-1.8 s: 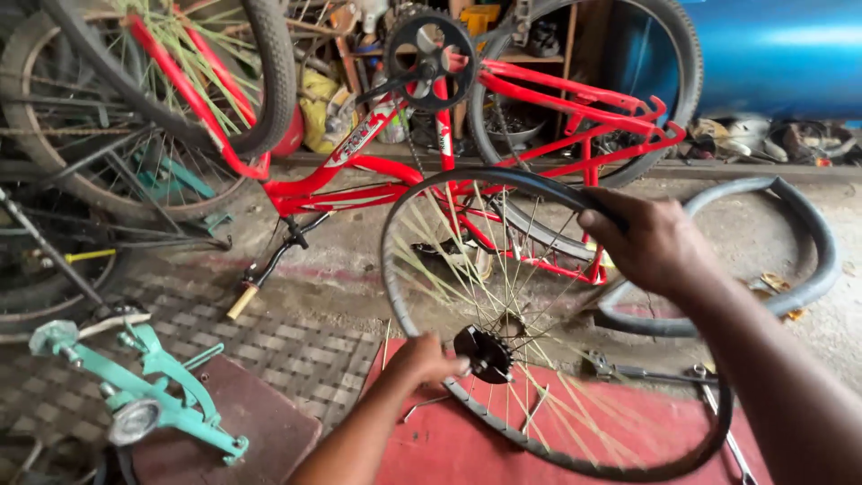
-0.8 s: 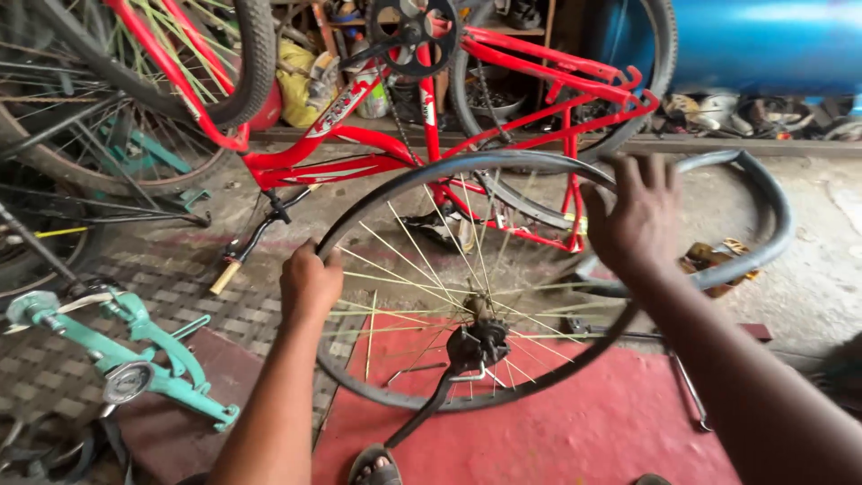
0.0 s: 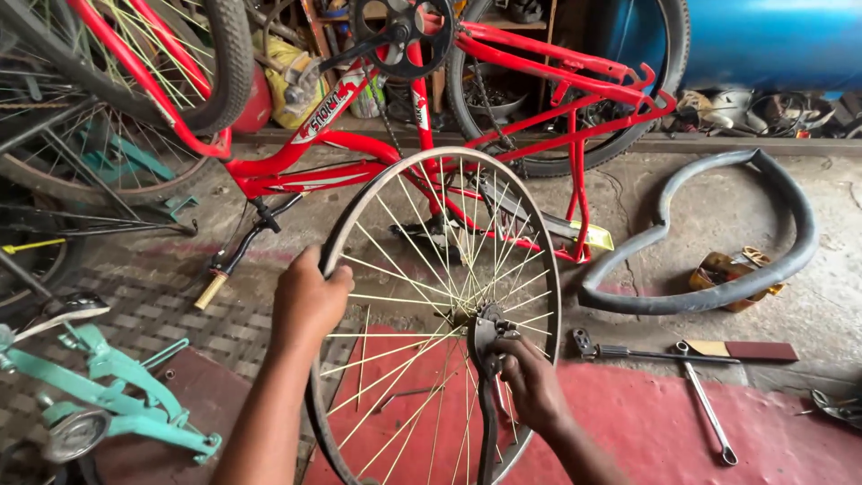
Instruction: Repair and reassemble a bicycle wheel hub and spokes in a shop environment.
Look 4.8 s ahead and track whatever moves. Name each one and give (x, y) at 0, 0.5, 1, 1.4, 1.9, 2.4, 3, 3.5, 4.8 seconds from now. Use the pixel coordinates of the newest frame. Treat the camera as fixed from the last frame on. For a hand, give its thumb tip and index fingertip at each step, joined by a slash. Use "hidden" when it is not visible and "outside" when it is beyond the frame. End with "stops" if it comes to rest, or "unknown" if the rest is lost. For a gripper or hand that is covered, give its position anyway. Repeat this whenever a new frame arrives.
bicycle wheel with pale green spokes and no tire: (447, 319) (447, 317) (488, 315) (476, 329) (469, 345) (499, 358) (489, 320) (481, 316) (490, 316)
long-handled black freewheel remover tool: (488, 344) (496, 340) (541, 336) (524, 333) (519, 358) (519, 350) (502, 325) (492, 327) (503, 323)
left hand: (347, 266)/(330, 266) (361, 267)/(341, 264) (451, 241)/(426, 242) (477, 223)/(454, 226) (464, 228)/(454, 247) (470, 243)/(473, 244) (419, 346)/(420, 358) (409, 334)/(408, 342) (418, 320)/(416, 341)
right hand: (504, 353)/(493, 345) (519, 339)/(509, 339) (547, 380)/(534, 390) (534, 387)/(524, 400) (511, 407)/(513, 431) (512, 445)/(517, 456) (530, 366)/(545, 377) (512, 366)/(532, 382) (528, 355)/(548, 376)

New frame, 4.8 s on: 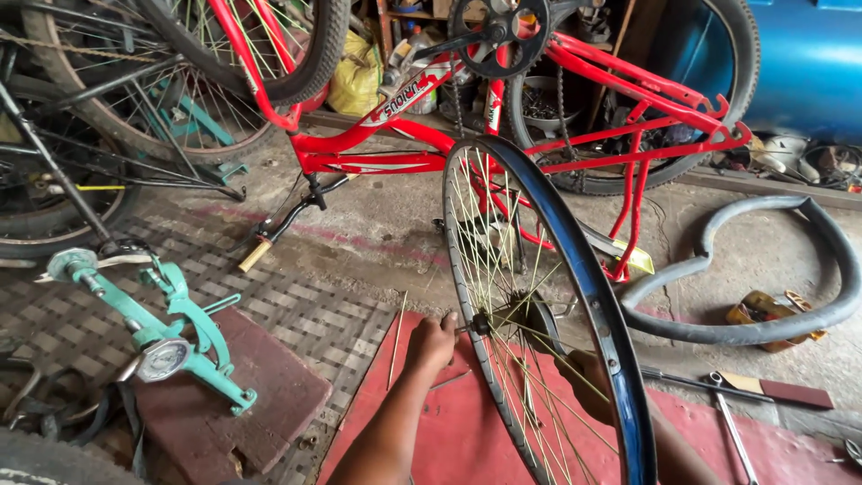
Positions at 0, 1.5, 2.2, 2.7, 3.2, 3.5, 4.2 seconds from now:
bicycle wheel with pale green spokes and no tire: (525, 318) (527, 317) (522, 323) (484, 344) (473, 343) (514, 307) (476, 262)
long-handled black freewheel remover tool: (537, 326) (539, 326) (528, 351) (519, 373) (510, 355) (533, 300) hidden
left hand: (454, 312)/(449, 333) (453, 314)/(451, 340) (454, 238)/(441, 238) (506, 246)/(470, 192) (470, 221)/(430, 173) (477, 147)/(477, 155) (398, 176)/(396, 182)
right hand: (559, 359)/(576, 382) (588, 382)/(600, 398) (565, 381)/(574, 394) (558, 340)/(545, 338) (529, 365)/(554, 324) (614, 376)/(601, 355) (564, 273)/(564, 269)

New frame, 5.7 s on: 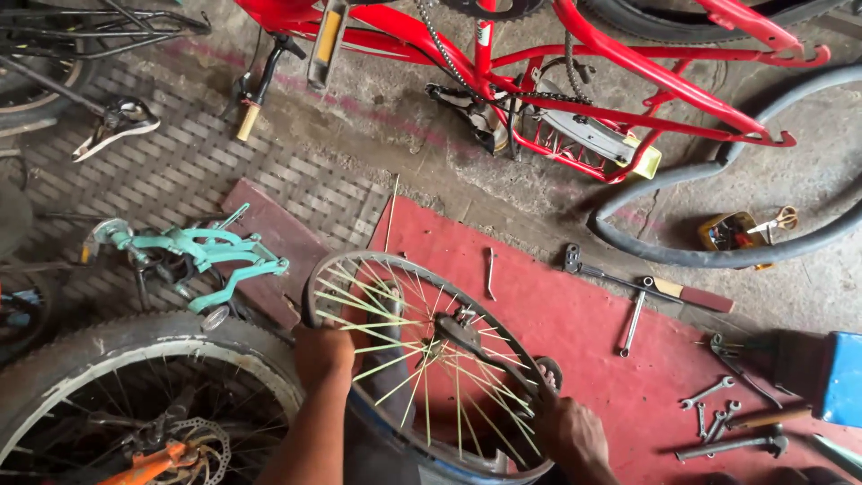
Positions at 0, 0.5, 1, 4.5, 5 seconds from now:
bicycle wheel with pale green spokes and no tire: (431, 357) (425, 338) (423, 350) (394, 341) (411, 346)
left hand: (327, 320)/(305, 333) (322, 306)/(306, 321) (314, 315)/(307, 331) (278, 266)/(275, 284) (325, 302)/(306, 305)

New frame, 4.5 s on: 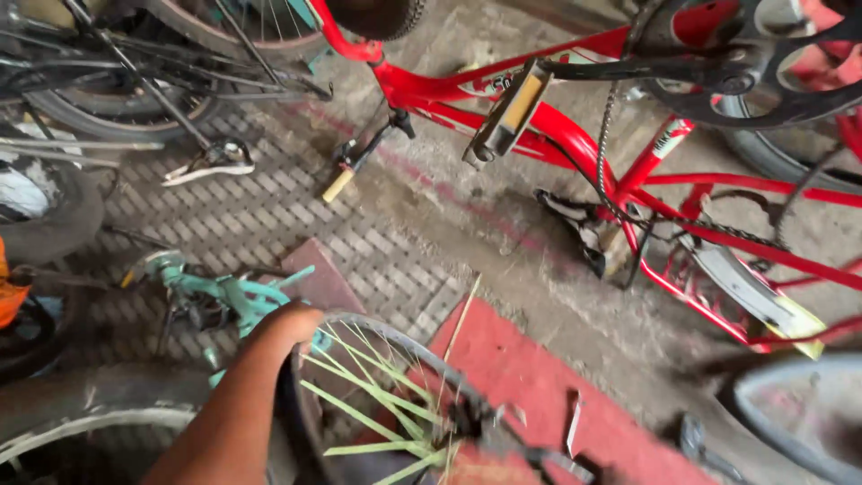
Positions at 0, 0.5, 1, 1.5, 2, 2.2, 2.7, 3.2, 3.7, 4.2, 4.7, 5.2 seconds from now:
bicycle wheel with pale green spokes and no tire: (431, 431) (463, 447) (471, 435) (414, 427) outside outside hidden hidden hidden hidden hidden outside
long-handled black freewheel remover tool: hidden (513, 455) (518, 437) (524, 416) outside outside hidden hidden hidden hidden hidden outside
left hand: (332, 310)/(322, 328) (380, 365)/(356, 363) (388, 304)/(367, 295) (344, 148)/(353, 111) (424, 405)/(380, 188) unknown

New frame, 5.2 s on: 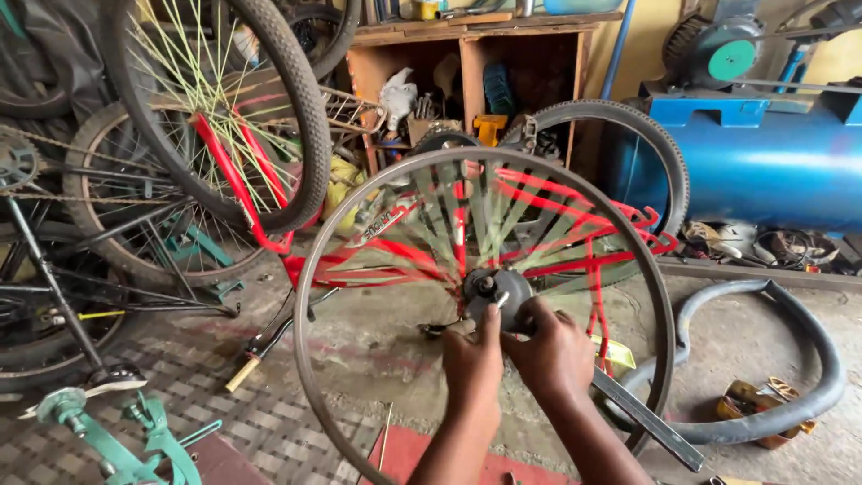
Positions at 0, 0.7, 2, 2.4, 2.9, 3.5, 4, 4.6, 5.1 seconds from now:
bicycle wheel with pale green spokes and no tire: (482, 307) (452, 291) (466, 303) (472, 302) (447, 308) (477, 312) (461, 306) (464, 310) (445, 311)
long-handled black freewheel remover tool: (502, 299) (473, 315) (473, 327) (480, 326) (466, 325) (489, 335) (480, 326) (479, 334) (465, 330)
left hand: (495, 312)/(488, 332) (443, 307)/(445, 313) (422, 307)/(436, 321) (427, 306)/(436, 322) (424, 308)/(431, 326) (440, 309)/(445, 326) (434, 309)/(435, 328) (431, 311)/(438, 330) (421, 313)/(422, 328)
right hand: (499, 333)/(523, 320) (501, 335)/(511, 306) (558, 374)/(565, 366) (555, 299)/(570, 240) (540, 477)/(545, 463) (568, 300)/(564, 250) (507, 453)/(503, 424) (551, 295)/(551, 238) (504, 428)/(514, 430)

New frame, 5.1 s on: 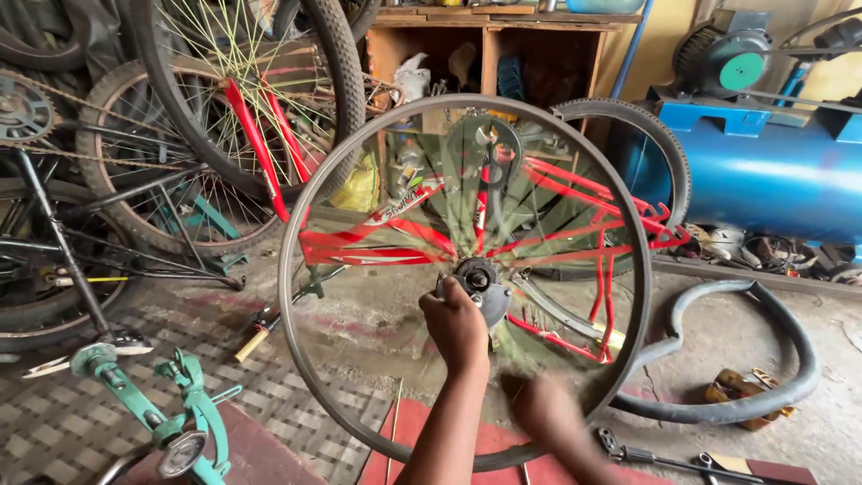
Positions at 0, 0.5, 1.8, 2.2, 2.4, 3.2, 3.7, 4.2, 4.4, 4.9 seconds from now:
bicycle wheel with pale green spokes and no tire: (469, 280) (477, 279) (499, 422) (500, 438) (501, 437) (507, 429) stops
long-handled black freewheel remover tool: (486, 299) (492, 298) (478, 398) (471, 412) (475, 410) (510, 263) (514, 281) (534, 289) (520, 305) (511, 288)
left hand: (447, 280)/(444, 297) (455, 281)/(453, 298) (440, 373)/(450, 373) (435, 392)/(447, 390) (439, 388)/(449, 386) (501, 278)/(476, 252) (552, 311)/(512, 245) (582, 295)/(538, 243) (507, 275)/(525, 276) (550, 289)/(524, 260)
right hand: (512, 393)/(520, 396) (570, 285)/(554, 249) (555, 437)/(577, 421) (547, 441)/(566, 448) (550, 432)/(563, 439) (519, 289)/(500, 289) (555, 277)/(537, 297) (560, 285)/(534, 306) (544, 287)/(551, 302) (571, 270)/(536, 309)

